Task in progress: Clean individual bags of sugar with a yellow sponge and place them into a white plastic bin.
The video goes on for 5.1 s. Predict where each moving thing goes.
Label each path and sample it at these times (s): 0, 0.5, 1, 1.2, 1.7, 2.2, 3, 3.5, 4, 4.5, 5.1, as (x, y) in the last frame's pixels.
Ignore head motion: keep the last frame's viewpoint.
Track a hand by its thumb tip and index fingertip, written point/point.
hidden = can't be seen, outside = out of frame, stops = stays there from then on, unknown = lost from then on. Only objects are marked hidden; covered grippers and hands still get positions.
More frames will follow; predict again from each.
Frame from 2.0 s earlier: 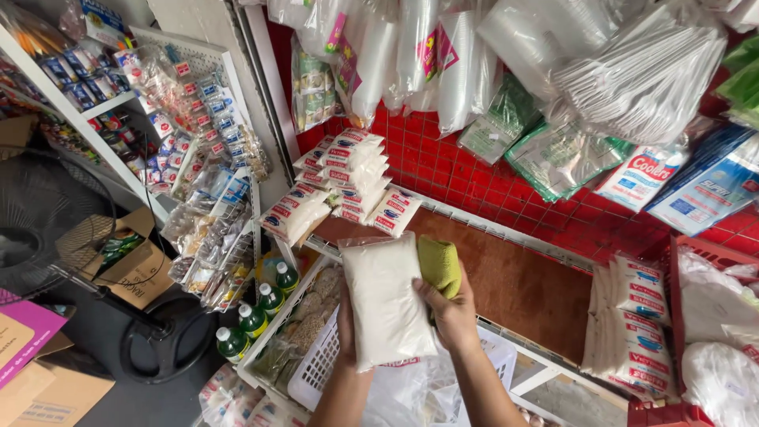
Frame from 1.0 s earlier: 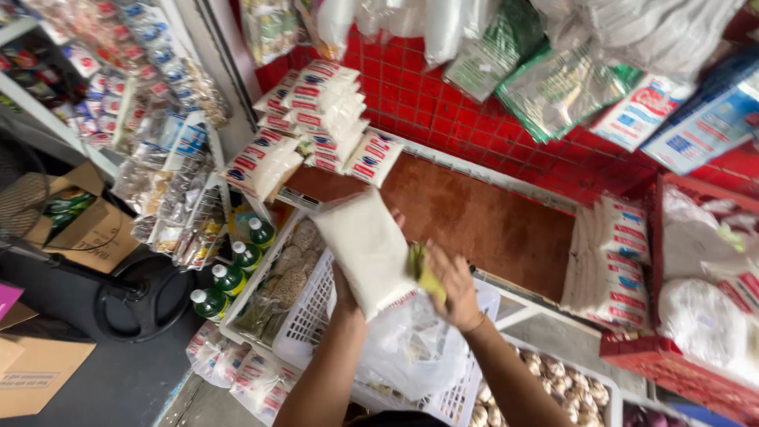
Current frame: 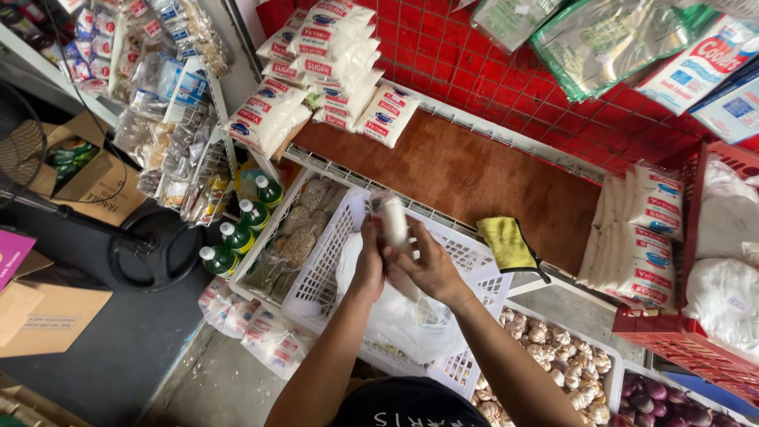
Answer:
yellow cleaning cloth: (508, 244) (508, 244) (508, 244) (508, 244) (508, 244) (508, 244) (508, 244) (503, 238) (451, 209) (404, 195) (403, 205)
bag of white sugar: (394, 235) (420, 247) (413, 300) (397, 299) (366, 283) (361, 286) (367, 267) (361, 273) stops
white plastic carrier bag: (401, 311) (396, 288) (412, 285) (412, 290) (396, 283) stops
left hand: (364, 223)/(396, 216) (361, 228)/(368, 220) (368, 287)/(361, 275) (352, 288)/(352, 283) (344, 281)/(344, 273) (340, 289)/(338, 268) (369, 275)/(363, 251) (439, 271)/(439, 221) (415, 272)/(421, 243) (384, 223)/(385, 212) (372, 127)/(372, 136)
right hand: (389, 251)/(402, 219) (415, 260)/(430, 232) (409, 298)/(419, 274) (393, 287)/(401, 273) (363, 270)/(368, 262) (357, 272)/(367, 268) (389, 271)/(385, 257) (469, 246)/(486, 216) (465, 217)/(451, 196) (413, 207)/(405, 191) (412, 208)/(403, 202)

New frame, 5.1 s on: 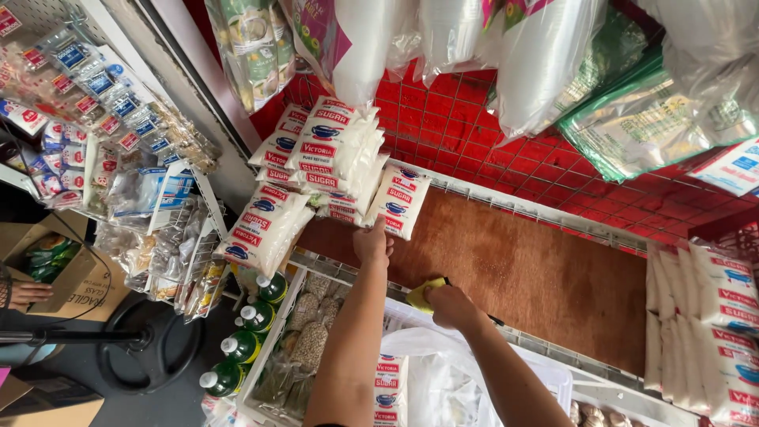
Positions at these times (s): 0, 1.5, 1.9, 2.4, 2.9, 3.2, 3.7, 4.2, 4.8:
yellow cleaning cloth: (426, 294) (425, 288) (424, 289) (425, 284) (444, 283) (410, 351) (431, 320) (458, 348) outside
bag of white sugar: (398, 202) (397, 217) (398, 226) (392, 307) (381, 350) (404, 379) (434, 414) (439, 361) outside
left hand: (385, 216)/(385, 224) (395, 227)/(385, 222) (400, 251)/(385, 241) (385, 327)/(368, 306) (382, 352)/(359, 326) (414, 388)/(389, 366) (415, 407)/(393, 375) (364, 387)/(330, 340) (302, 400)/(381, 347)
right hand: (441, 307)/(428, 298) (438, 307)/(428, 283) (436, 306)/(427, 286) (440, 306)/(428, 282) (449, 332)/(456, 286) (436, 388)/(413, 365) (441, 312)/(420, 290) (485, 335)/(460, 295) outside

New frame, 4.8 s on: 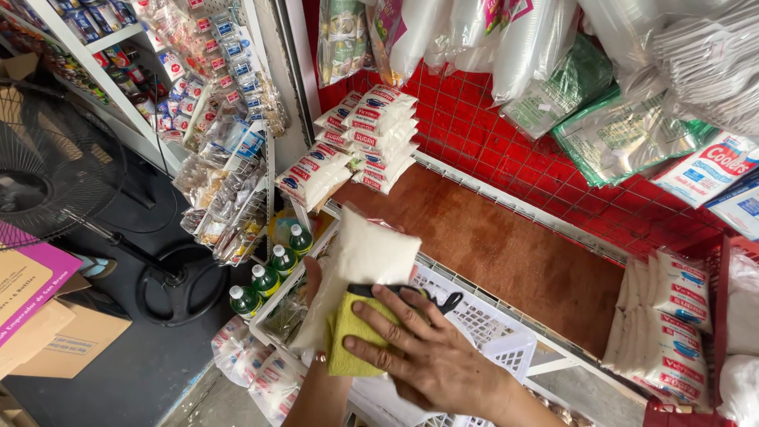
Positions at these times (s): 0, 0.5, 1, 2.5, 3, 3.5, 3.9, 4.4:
yellow cleaning cloth: (361, 333) (356, 239) (411, 262) (511, 298) stops
bag of white sugar: (375, 344) (375, 344) (375, 344) (375, 344) (379, 342) (384, 339) (385, 337) (383, 325)
bag of white sugar: (359, 273) (360, 306) (395, 278) (410, 319) (376, 366) (408, 393) (419, 359) (412, 372)
left hand: (328, 252)/(386, 238) (343, 263)/(362, 239) (376, 259)/(375, 221) (403, 340)/(403, 307) (379, 369)/(380, 354) (376, 337)/(372, 332) (390, 387)/(389, 382) (386, 419)/(386, 394)
right hand: (390, 369)/(345, 338) (352, 272)/(352, 223) (415, 271)/(393, 267) (438, 308)/(444, 259) (389, 377)/(379, 328) (415, 385)/(411, 372) (425, 345)/(427, 356) (421, 362)/(423, 360)

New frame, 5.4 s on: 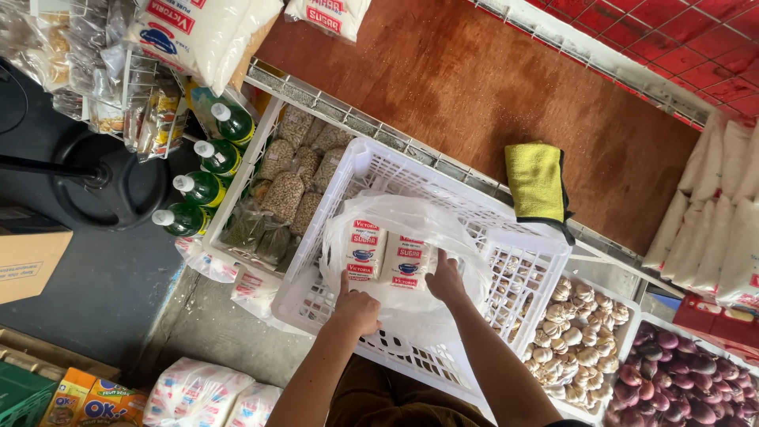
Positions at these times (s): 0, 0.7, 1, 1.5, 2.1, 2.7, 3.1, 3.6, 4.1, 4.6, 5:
yellow cleaning cloth: (536, 184) (536, 184) (536, 184) (536, 184) (536, 184) (536, 184) (536, 184) (532, 166) (465, 207) (497, 129) (471, 215)
bag of white sugar: (193, 24) (193, 24) (193, 24) (193, 24) (183, 15) (194, 47) (222, 90) (311, 171) (413, 195) (483, 294) (437, 236)
left hand: (378, 326)/(368, 312) (370, 303)/(373, 303) (381, 250)/(390, 233) (295, 139)/(270, 120) (154, 29)/(157, 49) (187, 73)/(185, 98) (226, 109)/(215, 97) (280, 186)/(291, 157) (411, 209)/(411, 180) (489, 333)/(473, 245) (442, 233)/(412, 197)
right hand: (428, 276)/(442, 245) (388, 264)/(385, 236) (389, 199)/(386, 189) (367, 177)/(365, 120) (375, 141)/(370, 138) (371, 141)/(367, 135) (370, 149)/(363, 131) (468, 161)/(504, 107) (473, 259)/(505, 210) (554, 164)/(510, 113) (505, 231)/(458, 181)

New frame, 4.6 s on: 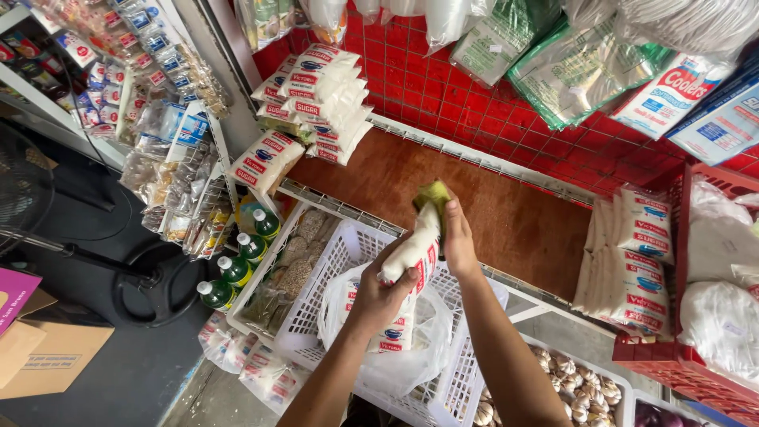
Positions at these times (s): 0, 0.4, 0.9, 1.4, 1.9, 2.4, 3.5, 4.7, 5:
yellow cleaning cloth: (433, 199) (432, 264) (357, 323) (357, 225) (354, 289) (482, 257) stops
bag of white sugar: (415, 250) (401, 254) (363, 243) (372, 297) (330, 260) (357, 280) (377, 290) (439, 339) (436, 340)
left hand: (420, 270)/(412, 236) (397, 233)/(383, 224) (318, 230)/(365, 211) (333, 259)/(349, 223) (312, 241)/(334, 211) (340, 253)/(379, 245) (378, 303)/(365, 274) (438, 338)/(423, 318) (432, 343)/(417, 314)
right hand: (454, 202)/(436, 188) (447, 258)/(419, 237) (347, 336)/(334, 325) (349, 253)/(343, 208) (351, 311)/(342, 267) (453, 254)/(462, 232) (428, 289)/(429, 276) (462, 320)/(453, 293) (463, 320)/(456, 291)

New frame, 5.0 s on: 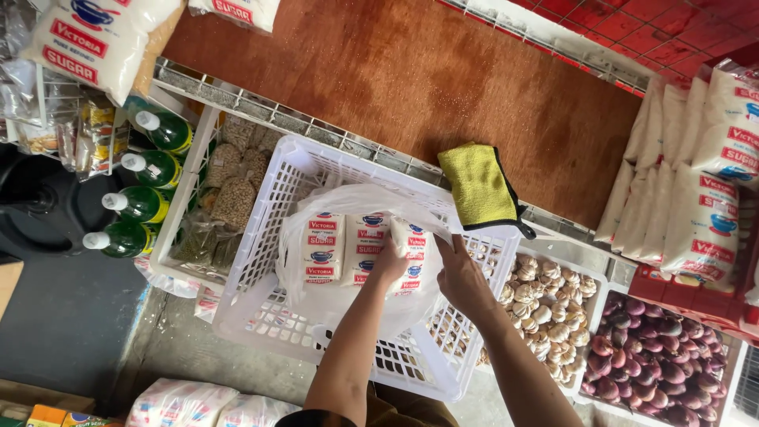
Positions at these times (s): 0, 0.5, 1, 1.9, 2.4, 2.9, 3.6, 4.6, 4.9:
yellow cleaning cloth: (479, 186) (479, 186) (479, 186) (479, 186) (479, 186) (479, 186) (458, 183) (328, 110) (332, 114)
bag of white sugar: (410, 255) (398, 258) (403, 257) (399, 260) (394, 265) (405, 258) (398, 252) stops
bag of white sugar: (95, 32) (95, 32) (95, 32) (95, 32) (95, 32) (95, 32) (95, 32) (95, 32) (101, 56)
left hand: (406, 257)/(388, 225) (384, 248)/(374, 228) (394, 242)/(392, 218) (398, 221)/(399, 206) (408, 240)/(414, 215) (402, 267)/(405, 262) (398, 260)/(389, 249) (190, 159)/(178, 141) (75, 87)/(85, 98)
right hand: (445, 270)/(437, 232) (447, 267)/(436, 233) (447, 269)/(436, 234) (448, 271)/(442, 231) (452, 267)/(447, 232) (458, 264)/(447, 223) (453, 209)/(476, 172) (325, 139)/(313, 98) (322, 136)/(318, 98)

